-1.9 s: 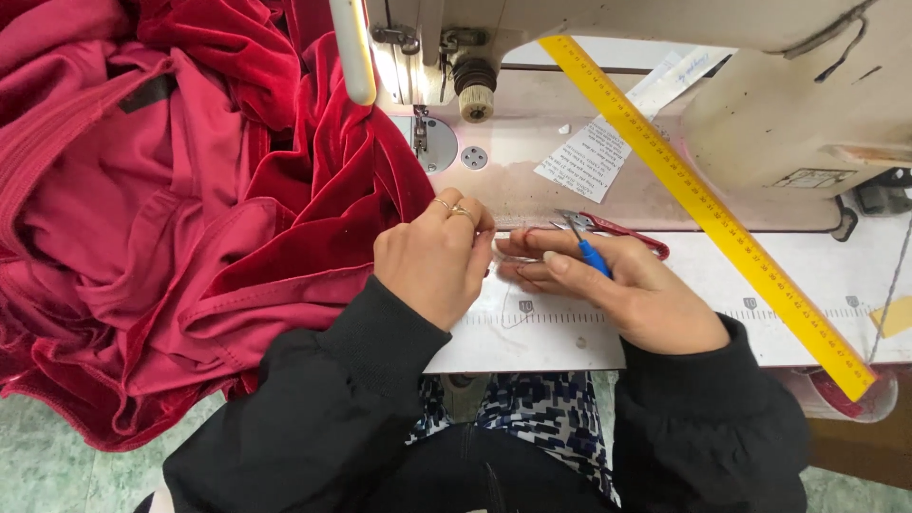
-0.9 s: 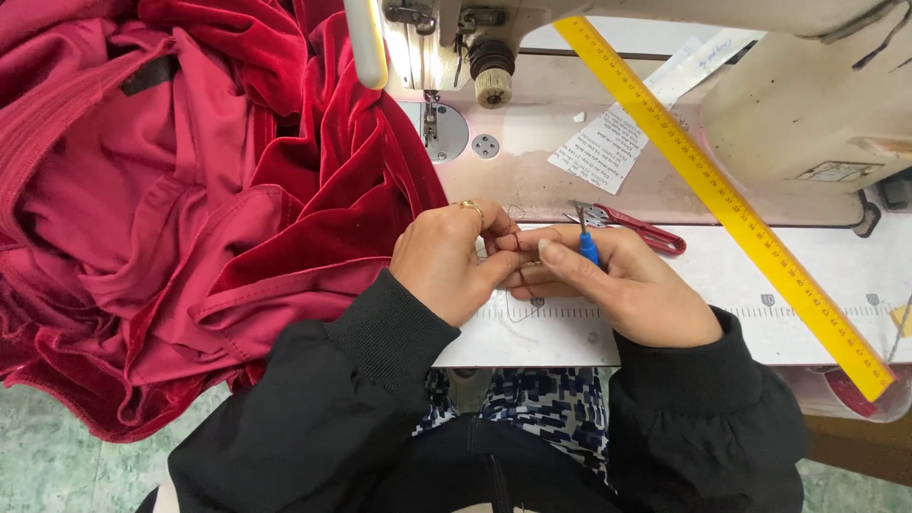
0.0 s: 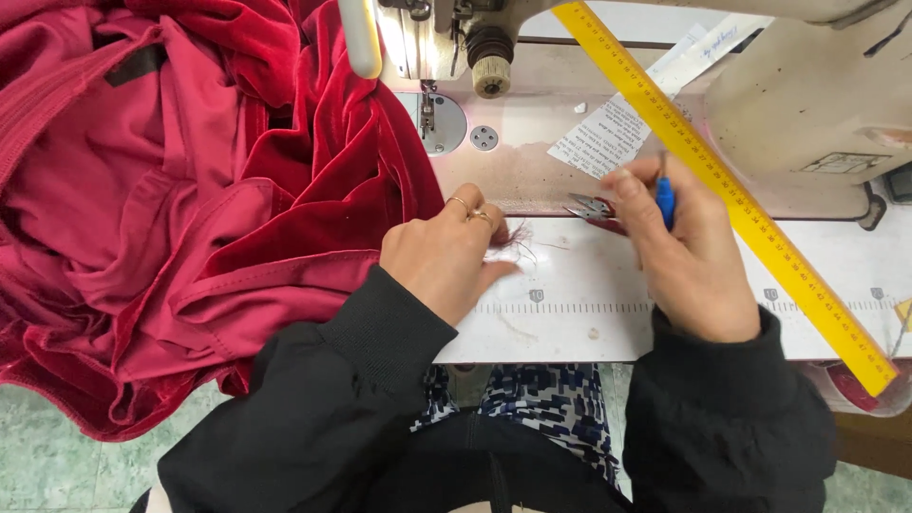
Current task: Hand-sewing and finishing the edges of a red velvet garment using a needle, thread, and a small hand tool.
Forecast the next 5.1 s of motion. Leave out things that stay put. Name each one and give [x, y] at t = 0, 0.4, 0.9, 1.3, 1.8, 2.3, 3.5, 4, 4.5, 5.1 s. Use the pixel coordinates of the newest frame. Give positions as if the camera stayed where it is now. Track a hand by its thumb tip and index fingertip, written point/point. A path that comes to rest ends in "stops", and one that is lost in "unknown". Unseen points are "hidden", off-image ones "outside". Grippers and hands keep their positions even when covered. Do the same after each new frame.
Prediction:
blue seam ripper: [665, 200] [628, 174] [604, 174] stops
red thread snips: [606, 214] [606, 214] [606, 214] [615, 224] [550, 227] [521, 246] [604, 253] [604, 253] [580, 245] [564, 229]
tangle of red thread: [516, 239] [490, 201] [493, 189] [496, 185] [497, 173] [499, 173] [536, 173] [622, 186] [601, 136] [599, 142]
left hand: [522, 269]/[489, 234] [482, 210]/[464, 218] [482, 197]/[463, 209] [483, 194]/[467, 202] [485, 187]/[469, 194] [488, 188]/[471, 194] [527, 193]/[515, 190] [614, 196]/[610, 186] [585, 146]/[577, 149] [581, 156]/[573, 149]
right hand: [618, 176]/[614, 194] [639, 182]/[637, 159] [645, 254]/[617, 196] [652, 242]/[622, 212] [570, 235]/[528, 208] [512, 247]/[508, 253] [575, 241]/[592, 189] [654, 252]/[658, 205] [613, 281]/[581, 240] [552, 238]/[554, 219]

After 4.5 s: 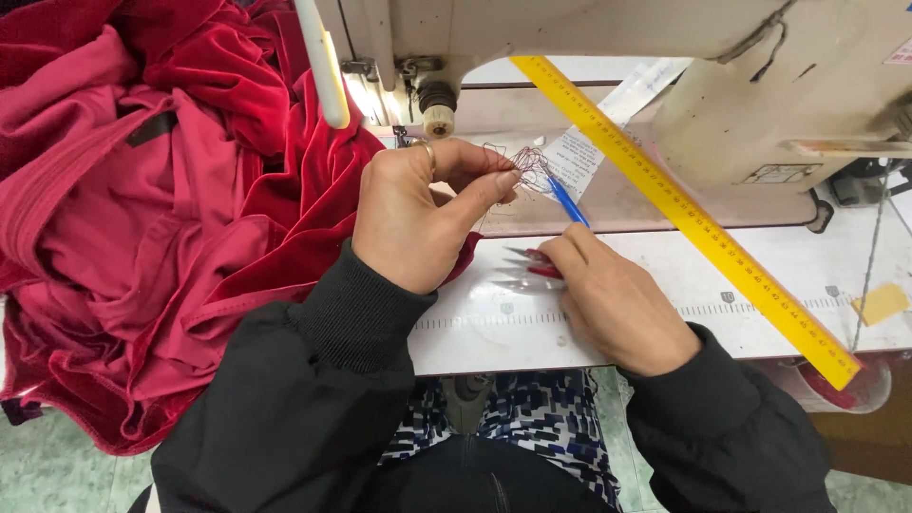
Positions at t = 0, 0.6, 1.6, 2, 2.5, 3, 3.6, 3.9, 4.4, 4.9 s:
red velvet garment: [192, 221] [192, 221] [192, 221] [192, 221] [192, 221] [192, 221] [192, 221] [192, 221] [192, 221] [233, 197]
red thread snips: [546, 264] [524, 249] [571, 274] [587, 282] stops
tangle of red thread: [527, 165] [527, 170] [662, 256] [859, 339] [833, 373] hidden hidden hidden hidden hidden
left hand: [514, 174]/[510, 177] [512, 182]/[508, 177] [653, 271]/[683, 251] [691, 356]/[742, 315] [630, 313]/[657, 295] [627, 315]/[655, 296] [624, 320]/[655, 301] [622, 318]/[658, 297] [654, 332]/[678, 315] [473, 364]/[497, 343]
right hand: [574, 294]/[541, 257] [500, 254]/[504, 238] [663, 274]/[695, 242] [870, 341]/[880, 341] [837, 379]/[844, 378] [902, 362]/outside outside outside outside [532, 305]/[518, 284]

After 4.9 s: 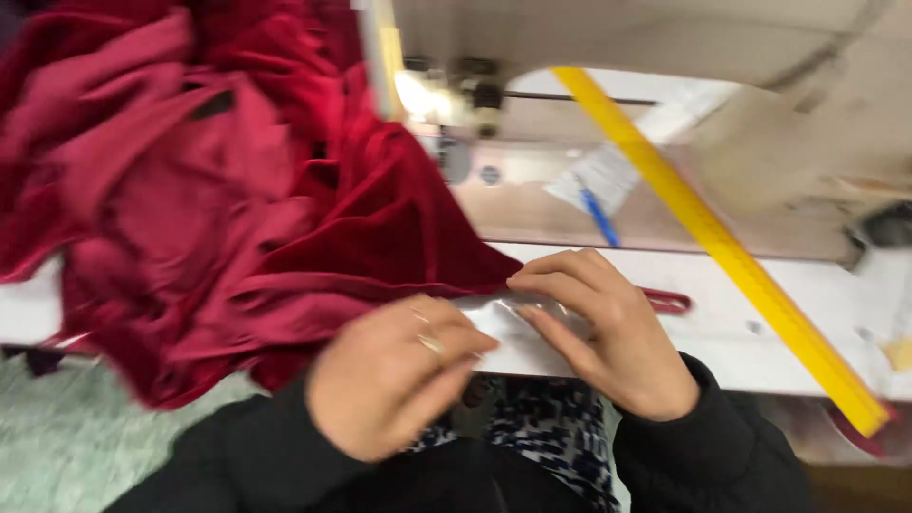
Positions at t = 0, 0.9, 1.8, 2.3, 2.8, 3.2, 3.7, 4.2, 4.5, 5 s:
red velvet garment: [235, 192] [106, 216] [113, 215] [133, 201] [160, 201] [165, 199] [166, 198] [138, 197] [128, 199] [160, 205]
left hand: [467, 361]/[490, 343] [224, 271]/[234, 268] [194, 210]/[204, 222] [207, 201]/[218, 217] [240, 220]/[250, 232] [239, 221]/[249, 234] [240, 221]/[249, 234] [277, 231]/[287, 230] [339, 256]/[340, 248] [320, 263]/[335, 245]
right hand: [523, 309]/[511, 289] [378, 312]/[370, 307] [421, 214]/[411, 204] [482, 194]/[509, 215] [427, 230]/[418, 225] [401, 198]/[415, 182] [415, 198]/[404, 195] [342, 278]/[323, 210] [362, 273]/[356, 275] [459, 248]/[440, 238]

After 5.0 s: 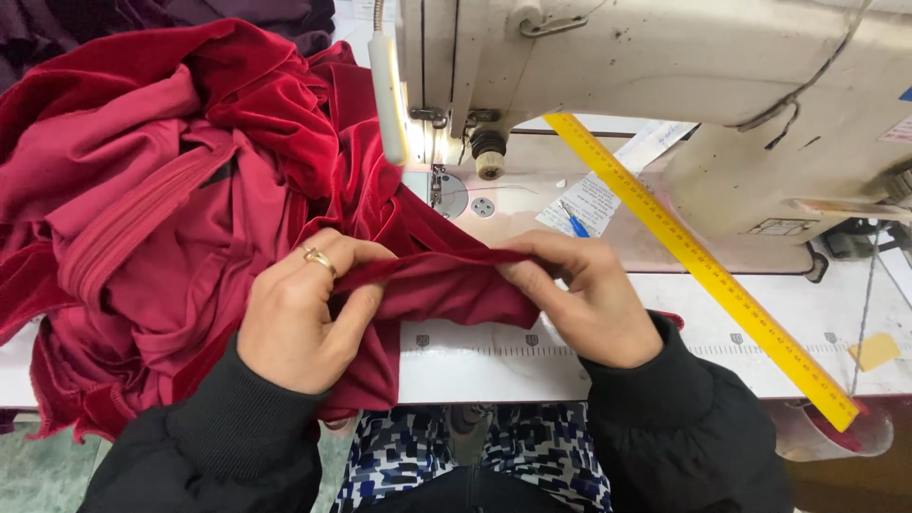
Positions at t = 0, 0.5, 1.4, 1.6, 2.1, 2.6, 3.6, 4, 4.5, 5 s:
red velvet garment: [221, 221] [201, 231] [205, 233] [199, 240] [191, 244] [184, 249] [185, 242] [183, 245] [164, 245] [184, 234]
left hand: [373, 278]/[387, 260] [295, 301]/[293, 298] [173, 312]/[197, 298] [268, 323]/[268, 291] [382, 332]/[381, 313] [280, 373]/[270, 352] [217, 377]/[221, 349] [175, 373]/[197, 349] [389, 342]/[389, 287] [239, 275]/[244, 275]
right hand: [507, 263]/[487, 253] [572, 230]/[558, 218] [564, 238]/[558, 239] [554, 244]/[546, 243] [591, 225]/[587, 198] [618, 188]/[622, 180] [540, 223]/[534, 214] [551, 212]/[549, 216] [477, 297]/[448, 284] [504, 268]/[485, 259]

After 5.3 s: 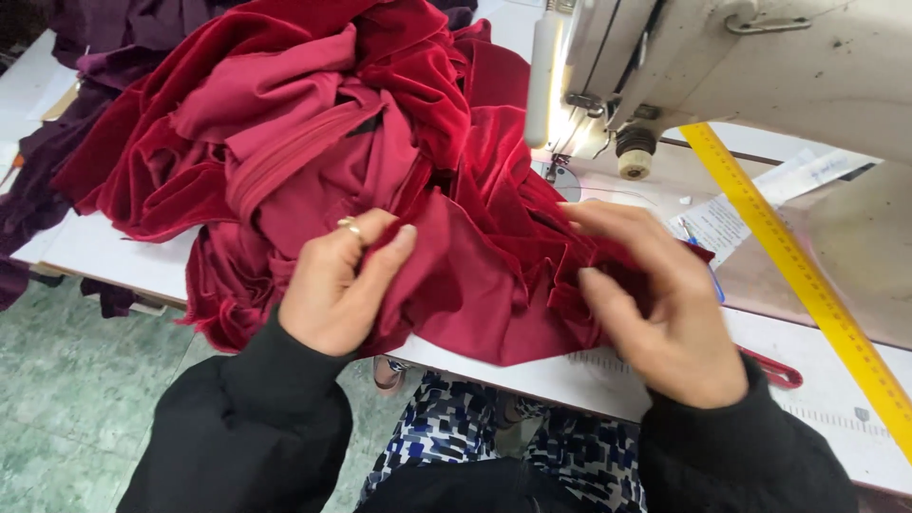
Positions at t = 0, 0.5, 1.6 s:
red velvet garment: [335, 171] [328, 181] [284, 91]
left hand: [410, 236]/[397, 269] [403, 303]/[421, 272] [155, 42]/[172, 26]
right hand: [589, 273]/[567, 213] [582, 237]/[569, 231] [288, 299]/[293, 309]

